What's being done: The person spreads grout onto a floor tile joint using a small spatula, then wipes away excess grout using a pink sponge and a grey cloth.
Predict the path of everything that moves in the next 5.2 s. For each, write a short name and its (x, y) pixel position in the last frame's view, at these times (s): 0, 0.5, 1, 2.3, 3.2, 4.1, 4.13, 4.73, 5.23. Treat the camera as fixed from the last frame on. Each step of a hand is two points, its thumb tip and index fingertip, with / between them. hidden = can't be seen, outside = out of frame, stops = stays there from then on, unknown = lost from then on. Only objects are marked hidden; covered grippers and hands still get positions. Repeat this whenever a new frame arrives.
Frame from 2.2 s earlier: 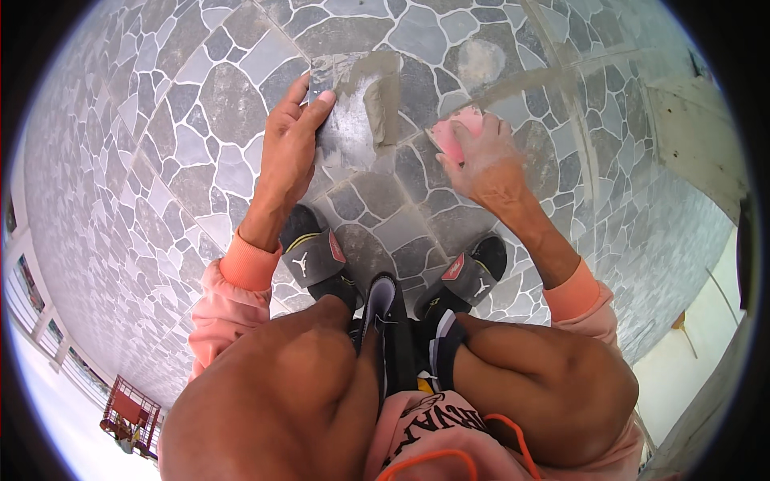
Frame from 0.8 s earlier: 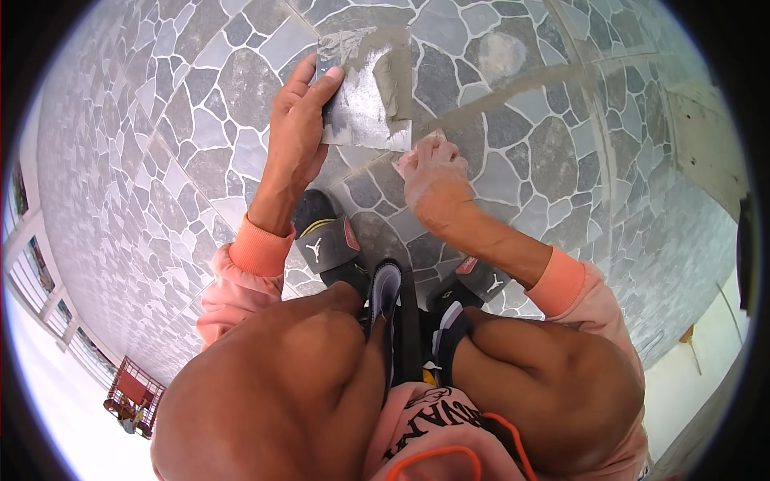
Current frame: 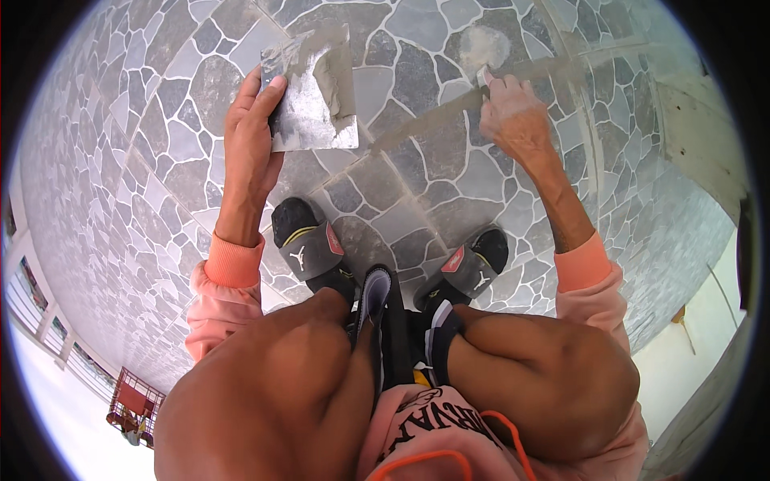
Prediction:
wide metal scraper with grout: (312, 93) (250, 107) (225, 124) (287, 55) (258, 137) (281, 178) (281, 176) (407, 169) (494, 166)
small pink grout spatula: (485, 79) (348, 171) (567, 74) (404, 178) (399, 241) (464, 276) (467, 274) (561, 243) (605, 204)
left hand: (279, 79)/(285, 60) (200, 98)/(197, 82) (186, 123)/(193, 98) (261, 32)/(288, 21) (229, 122)/(248, 90) (263, 158)/(286, 129) (263, 157)/(286, 129) (410, 147)/(431, 134) (504, 150)/(513, 140)
right hand: (490, 100)/(490, 84) (360, 178)/(376, 169) (567, 72)/(571, 62) (400, 182)/(411, 168) (401, 251)/(404, 230) (496, 296)/(487, 264) (497, 296)/(489, 263) (574, 263)/(570, 244) (607, 214)/(612, 214)

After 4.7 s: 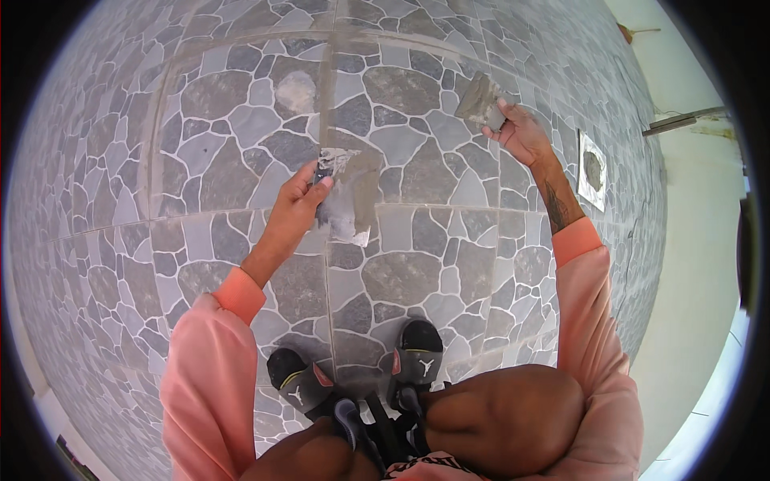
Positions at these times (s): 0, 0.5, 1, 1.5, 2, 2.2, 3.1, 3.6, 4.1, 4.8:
wide metal scraper with grout: (348, 195) (392, 132) (392, 134) (399, 130) (388, 134) (396, 133) (388, 135) (394, 133) (391, 134) (327, 163)
small pink grout spatula: (482, 103) (473, 53) (472, 62) (466, 55) (461, 60) (475, 60) (476, 62) (487, 59) (462, 148) (449, 189)
left hand: (330, 182)/(334, 163) (382, 118)/(379, 107) (377, 123)/(372, 112) (379, 120)/(374, 110) (374, 124)/(370, 116) (379, 123)/(374, 115) (372, 126)/(368, 117) (376, 120)/(372, 112) (377, 119)/(373, 109) (299, 153)/(303, 141)
right hand: (503, 98)/(488, 96) (482, 55)/(485, 50) (484, 62)/(475, 54) (474, 56)/(465, 46) (483, 65)/(469, 56) (491, 64)/(481, 54) (470, 53)/(480, 55) (491, 49)/(483, 49) (491, 145)/(461, 133) (498, 174)/(427, 166)

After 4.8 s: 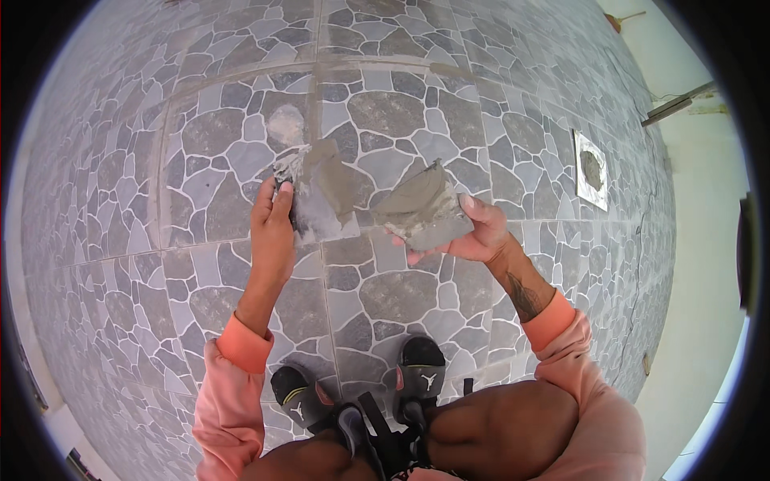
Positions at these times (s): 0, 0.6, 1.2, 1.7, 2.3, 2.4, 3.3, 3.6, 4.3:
wide metal scraper with grout: (316, 192) (349, 213) (351, 223) (339, 215) (352, 198) (353, 188) (384, 158) stops
small pink grout spatula: (426, 209) (417, 220) (431, 206) (414, 226) (444, 193) (455, 184) (500, 96) (489, 94) (492, 101)
left hand: (289, 186)/(294, 173) (317, 206)/(332, 191) (308, 211)/(318, 185) (303, 206)/(302, 180) (328, 186)/(328, 169) (334, 175)/(335, 162) (369, 149)/(360, 141) stops
right hand: (471, 190)/(406, 189) (436, 261)/(408, 194) (450, 238)/(421, 192) (451, 258)/(399, 218) (468, 208)/(443, 175) (481, 199)/(461, 170) (509, 110)/(494, 82) (498, 100)/(477, 83) (508, 111)/(484, 95)

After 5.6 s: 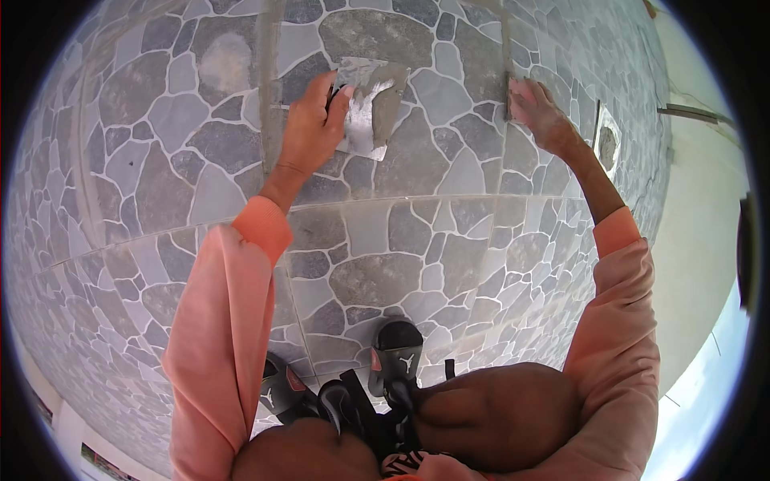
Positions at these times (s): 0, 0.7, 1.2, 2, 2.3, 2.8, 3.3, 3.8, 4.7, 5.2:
wide metal scraper with grout: (368, 107) (363, 107) (361, 108) (364, 105) (362, 106) (361, 105) (311, 192) (243, 346) (277, 357) (280, 357)
small pink grout spatula: (517, 99) (519, 36) (425, 117) (515, 113) (520, 117) (519, 126) (506, 148) (505, 157) (501, 183) (503, 195)
left hand: (345, 93)/(334, 80) (342, 92)/(330, 81) (339, 88)/(331, 78) (338, 87)/(329, 78) (338, 87)/(329, 79) (339, 85)/(332, 77) (278, 180)/(285, 174) (209, 352)/(215, 331) (243, 361)/(249, 342) (246, 361)/(251, 339)
right hand: (531, 116)/(510, 91) (522, 51)/(511, 26) (443, 144)/(421, 109) (524, 136)/(508, 97) (531, 136)/(516, 103) (535, 143)/(520, 114) (524, 164)/(508, 142) (524, 177)/(505, 154) (514, 202)/(498, 181) (514, 212)/(504, 196)

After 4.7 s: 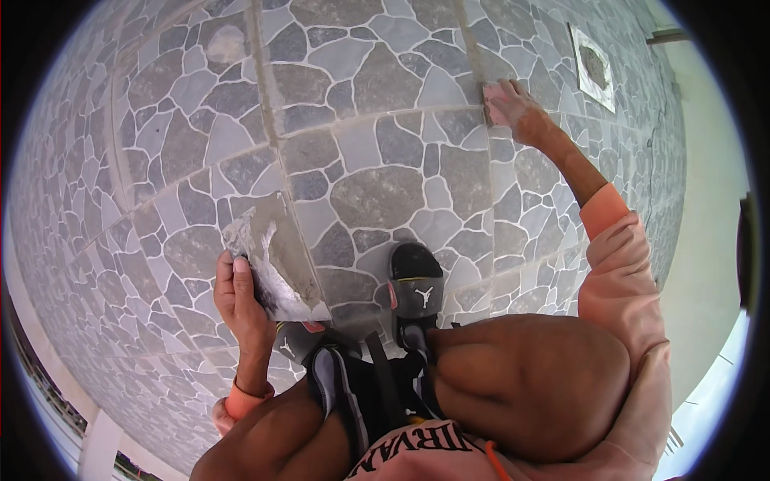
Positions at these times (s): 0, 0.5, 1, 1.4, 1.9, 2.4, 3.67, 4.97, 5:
wide metal scraper with grout: (274, 260) (277, 260) (282, 256) (273, 269) (256, 274) (268, 237) (270, 283) (263, 287) (262, 285)
small pink grout spatula: (494, 103) (499, 114) (496, 116) outside outside (458, 21) (483, 96) (462, 118) (463, 113)
left hand: (238, 260)/(247, 244) (241, 259)/(249, 240) (245, 258)/(252, 240) (236, 267)/(244, 251) (221, 272)/(232, 261) (232, 226)/(244, 216) (228, 280)/(235, 255) (222, 282)/(230, 257) (222, 282)/(229, 255)
right hand: (513, 120)/(490, 101) (516, 129)/(501, 115) (509, 125)/(493, 110) outside outside (461, 18)/(460, 17) (498, 112)/(493, 95) (482, 133)/(464, 113) (485, 127)/(468, 106)

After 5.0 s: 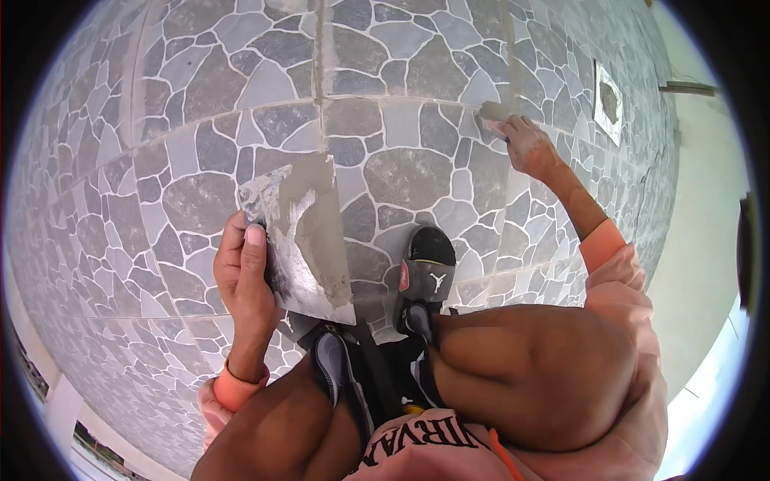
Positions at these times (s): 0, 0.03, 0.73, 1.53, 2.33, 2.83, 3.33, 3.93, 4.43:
wide metal scraper with grout: (298, 238) (297, 235) (309, 222) (306, 225) (307, 227) (307, 225) (289, 127) (304, 112) (266, 136)
small pink grout spatula: (494, 118) (496, 114) (484, 110) (479, 103) (448, 121) (471, 122) (435, 222) (365, 280) (444, 177)
left hand: (251, 225)/(262, 199) (251, 225)/(262, 197) (258, 210)/(270, 184) (260, 213)/(271, 185) (262, 216)/(272, 191) (260, 217)/(269, 188) (248, 148)/(262, 147) (269, 123)/(270, 124) (227, 148)/(241, 151)
right hand: (510, 136)/(498, 114) (514, 131)/(503, 108) (497, 111)/(501, 107) (483, 111)/(491, 107) (462, 121)/(449, 97) (485, 130)/(465, 106) (473, 212)/(437, 211) (402, 269)/(374, 270) (470, 188)/(445, 165)

